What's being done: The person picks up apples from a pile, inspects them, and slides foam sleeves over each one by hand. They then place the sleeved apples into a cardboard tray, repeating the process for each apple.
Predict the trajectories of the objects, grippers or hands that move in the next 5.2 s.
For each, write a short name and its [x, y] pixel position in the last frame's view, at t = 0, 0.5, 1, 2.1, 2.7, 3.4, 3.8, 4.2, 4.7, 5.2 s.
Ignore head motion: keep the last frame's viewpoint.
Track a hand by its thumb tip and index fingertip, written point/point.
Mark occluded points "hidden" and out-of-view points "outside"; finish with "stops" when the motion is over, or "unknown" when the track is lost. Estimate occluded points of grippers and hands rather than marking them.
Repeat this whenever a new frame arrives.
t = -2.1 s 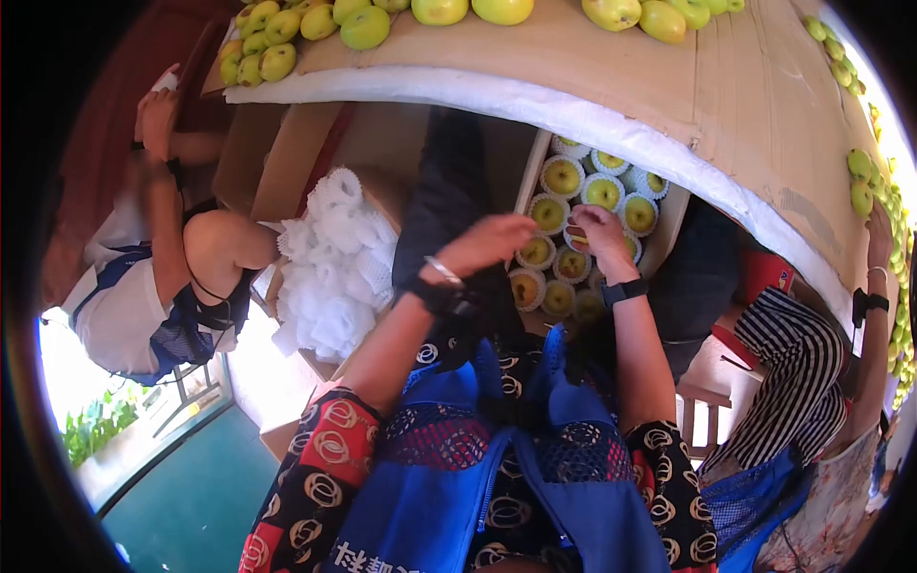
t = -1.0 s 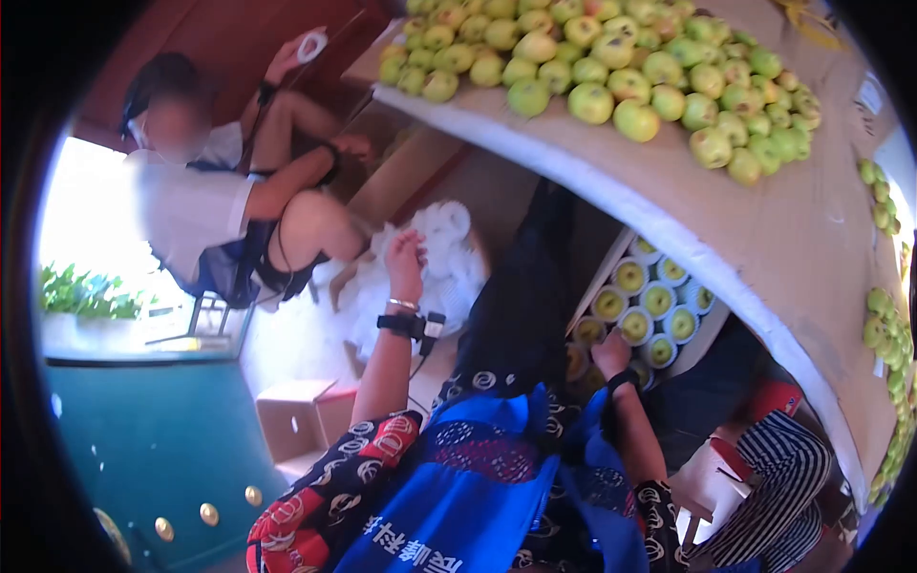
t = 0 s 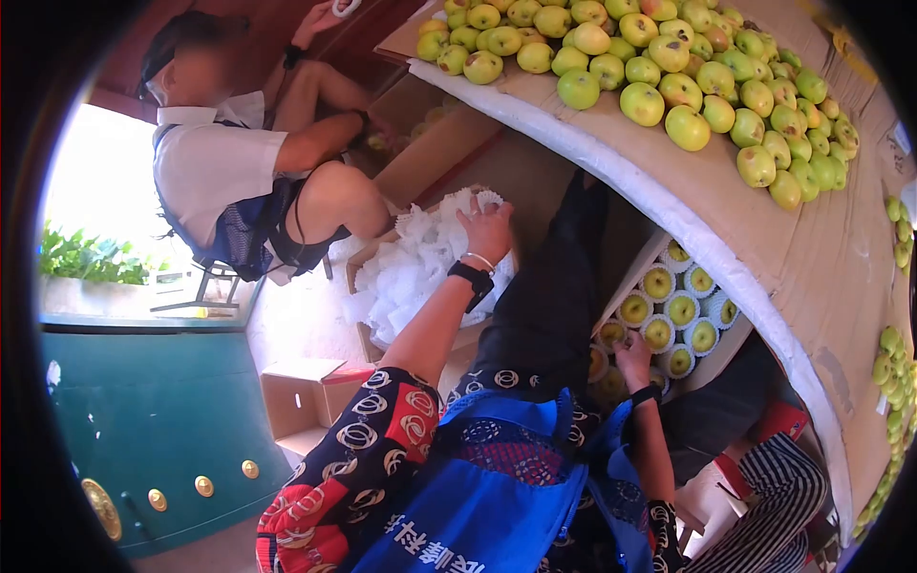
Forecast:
white foam net sleeve: [487, 205] [468, 191] [647, 274] [683, 335] [658, 325] [633, 320] [653, 335] [671, 339] [670, 343] [663, 340]
left hand: [502, 230]/[501, 211] [459, 197]/[455, 191] [618, 264]/[625, 242] [669, 347]/[671, 322] [635, 293]/[644, 284] [619, 290]/[625, 287] [638, 309]/[642, 307] [651, 346]/[650, 341] [658, 366]/[673, 310] [649, 365]/[658, 364]
right hand: [615, 343]/[628, 332] [615, 342]/[625, 332] [679, 334]/[680, 324] [672, 350]/[682, 344] [666, 345]/[672, 336] [684, 348]/[708, 332] [637, 347]/[693, 312] [657, 340]/[712, 314] [673, 322]/[704, 292] [707, 279]/[705, 255]

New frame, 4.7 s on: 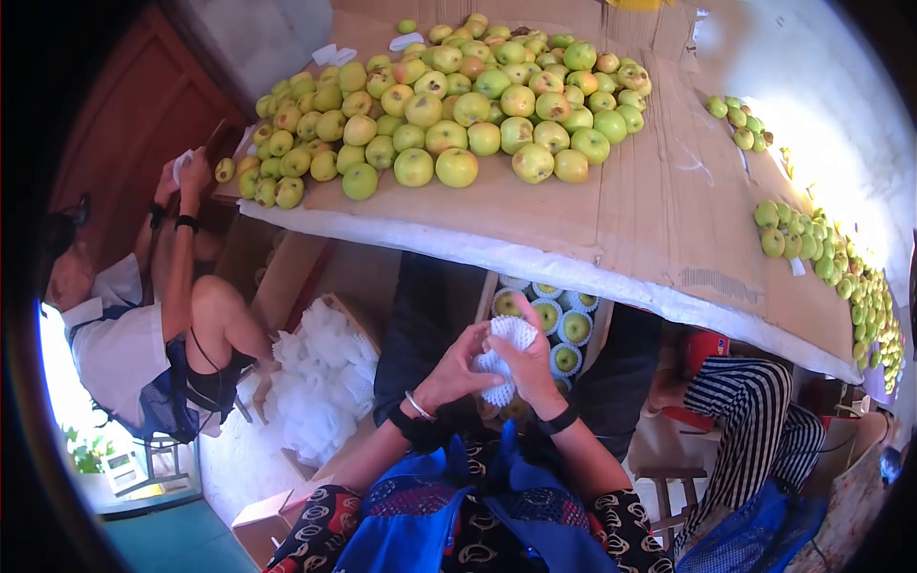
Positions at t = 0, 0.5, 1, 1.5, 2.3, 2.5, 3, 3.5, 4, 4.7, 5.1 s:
white foam net sleeve: [504, 355] [491, 357] [398, 312] [433, 323] [496, 371] [493, 372] [491, 364] [495, 355] [485, 354] [514, 328] [500, 330]
yellow-green apple: [533, 162] [533, 162] [528, 165] [538, 186] [554, 353] [547, 359] [540, 353] [528, 351] [509, 362] [520, 345] [504, 348]
left hand: [501, 379]/[497, 326] [496, 381]/[507, 376] [413, 332]/[416, 322] [429, 340]/[440, 327] [471, 370]/[483, 365] [470, 371]/[481, 366] [467, 358]/[472, 341] [496, 365]/[496, 346] [486, 344]/[484, 341] [514, 358]/[503, 348] [503, 358]/[490, 325]
right hand: [496, 337]/[519, 298] [499, 289]/[496, 269] [517, 172]/[524, 146] [525, 207]/[542, 174] [558, 370]/[557, 332] [566, 365]/[543, 341] [560, 359]/[534, 339] [540, 360]/[528, 339] [499, 382]/[518, 340] [510, 359]/[537, 329] [525, 358]/[539, 330]

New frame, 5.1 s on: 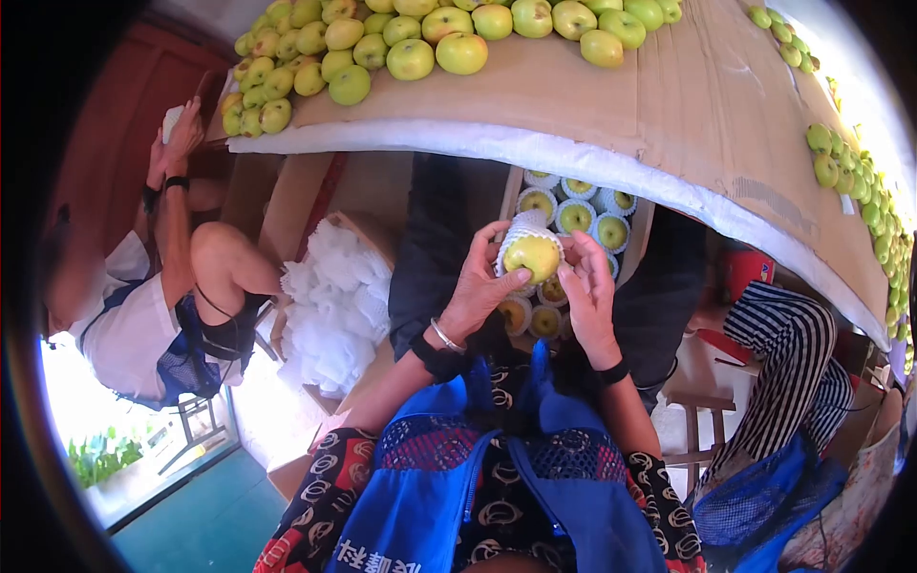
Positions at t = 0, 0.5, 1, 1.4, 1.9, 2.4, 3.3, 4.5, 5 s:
white foam net sleeve: [526, 236] [529, 242] [537, 248] [527, 241] [516, 237] [515, 243] [559, 241] [495, 266] [502, 271]
yellow-green apple: [532, 258] [532, 265] [530, 265] [521, 259] [518, 250] [513, 252] [560, 250] [500, 265] [500, 271]
left hand: [530, 271]/[513, 231] [538, 288]/[525, 237] [528, 275]/[521, 239] [524, 271]/[510, 231] [511, 263]/[498, 225] [517, 278]/[498, 221] [532, 289]/[526, 262] [471, 233]/[501, 225] [470, 232]/[502, 237]
right hand: [557, 270]/[573, 236] [564, 258]/[561, 254] [557, 258]/[560, 253] [539, 268]/[543, 260] [543, 270]/[553, 255] [533, 286]/[536, 274] [544, 276]/[584, 237] [542, 287]/[560, 247] [502, 306]/[511, 288]

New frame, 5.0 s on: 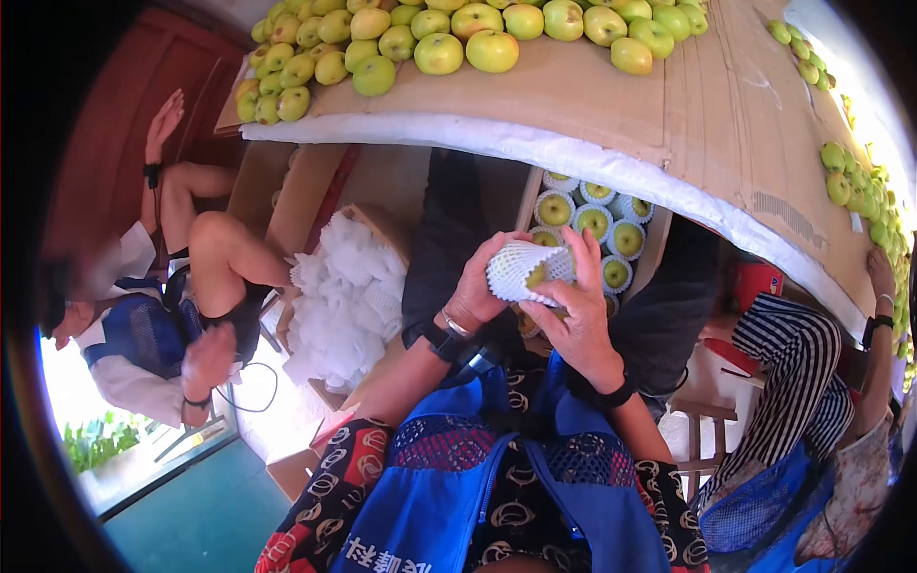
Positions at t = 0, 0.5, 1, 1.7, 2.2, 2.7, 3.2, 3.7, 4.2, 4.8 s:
white foam net sleeve: [526, 272] [530, 281] [535, 283] [529, 302] [512, 273] [520, 276] [496, 257] [507, 266] [539, 277] [540, 278]
yellow-green apple: [524, 272] [528, 279] [534, 282] [530, 292] [515, 267] [516, 270] [502, 251] [509, 262] [545, 273] [542, 275]
left hand: [494, 232]/[526, 238] [506, 242]/[528, 241] [516, 248]/[530, 251] [534, 268]/[547, 270] [497, 238]/[528, 243] [490, 243]/[508, 248] [468, 232]/[499, 230] [478, 237]/[525, 229] [514, 250]/[544, 233] [535, 253]/[551, 248]
right hand: [525, 308]/[536, 290] [564, 294]/[564, 282] [543, 305]/[563, 262] [534, 304]/[545, 269] [555, 290]/[557, 273] [525, 298]/[535, 274] [520, 302]/[515, 290] [525, 303]/[575, 234] [516, 313]/[582, 228] [527, 304]/[566, 235]

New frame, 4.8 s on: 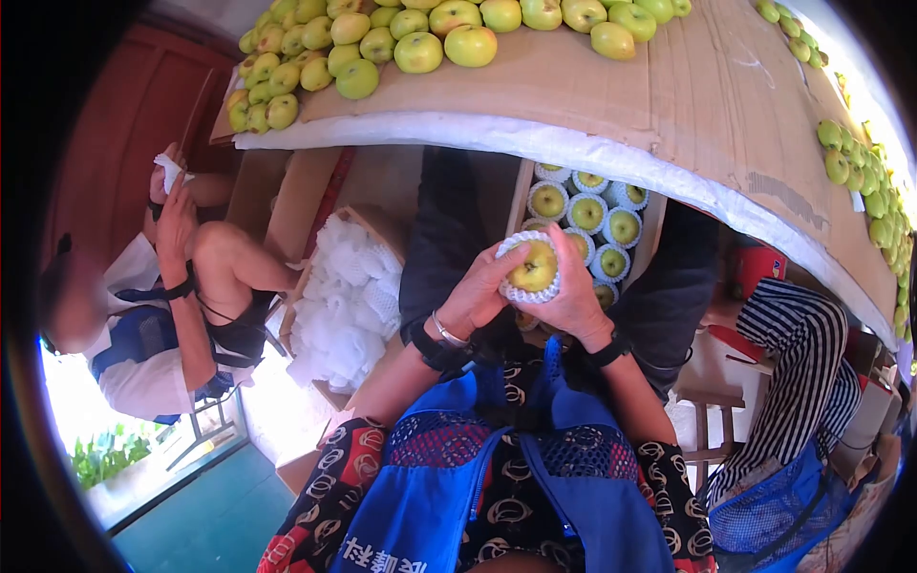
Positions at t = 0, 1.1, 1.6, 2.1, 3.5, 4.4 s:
white foam net sleeve: [529, 269] [517, 256] [520, 260] [562, 297] [567, 282] [566, 283]
yellow-green apple: [530, 266] [519, 254] [520, 263] [562, 297] [567, 282] [566, 283]
left hand: [521, 244]/[539, 238] [522, 228]/[521, 215] [535, 241]/[533, 206] [521, 273]/[523, 271] [545, 347]/[534, 345] [541, 342]/[541, 337]
right hand: [517, 297]/[553, 224] [539, 263]/[549, 200] [528, 263]/[528, 236] [561, 291]/[581, 287] [569, 275]/[577, 277] [570, 273]/[591, 276]

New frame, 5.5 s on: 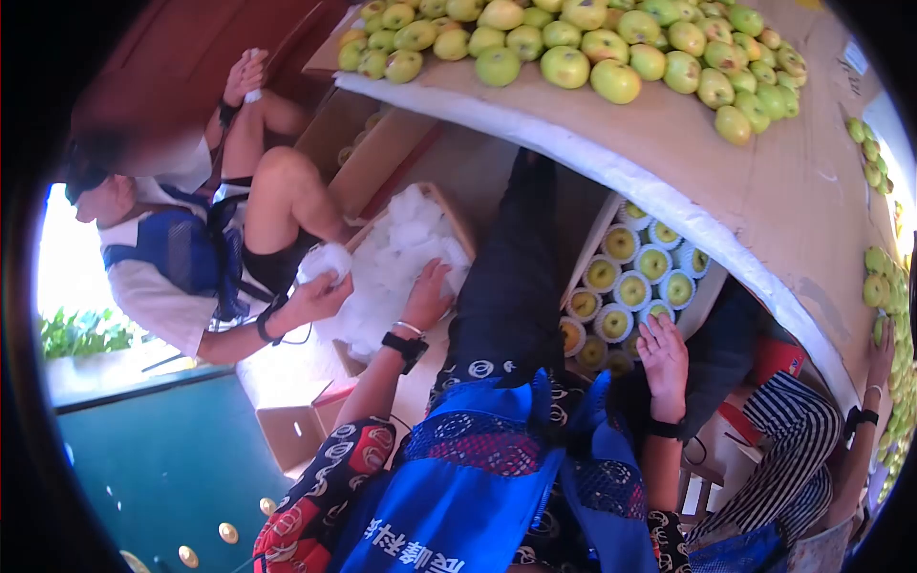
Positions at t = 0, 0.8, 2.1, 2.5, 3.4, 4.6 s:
white foam net sleeve: [450, 266] [421, 279] [603, 314] [605, 330] [608, 307] [575, 275]
left hand: [447, 292]/[446, 274] [406, 278]/[403, 272] [596, 303]/[602, 279] [601, 312]/[618, 287] [607, 304]/[603, 276] [589, 287]/[594, 276]
right hand: [668, 329]/[663, 316] [649, 323]/[643, 309] [629, 314]/[632, 306] [638, 302]/[626, 286] [627, 290]/[635, 278] [740, 123]/[742, 136]

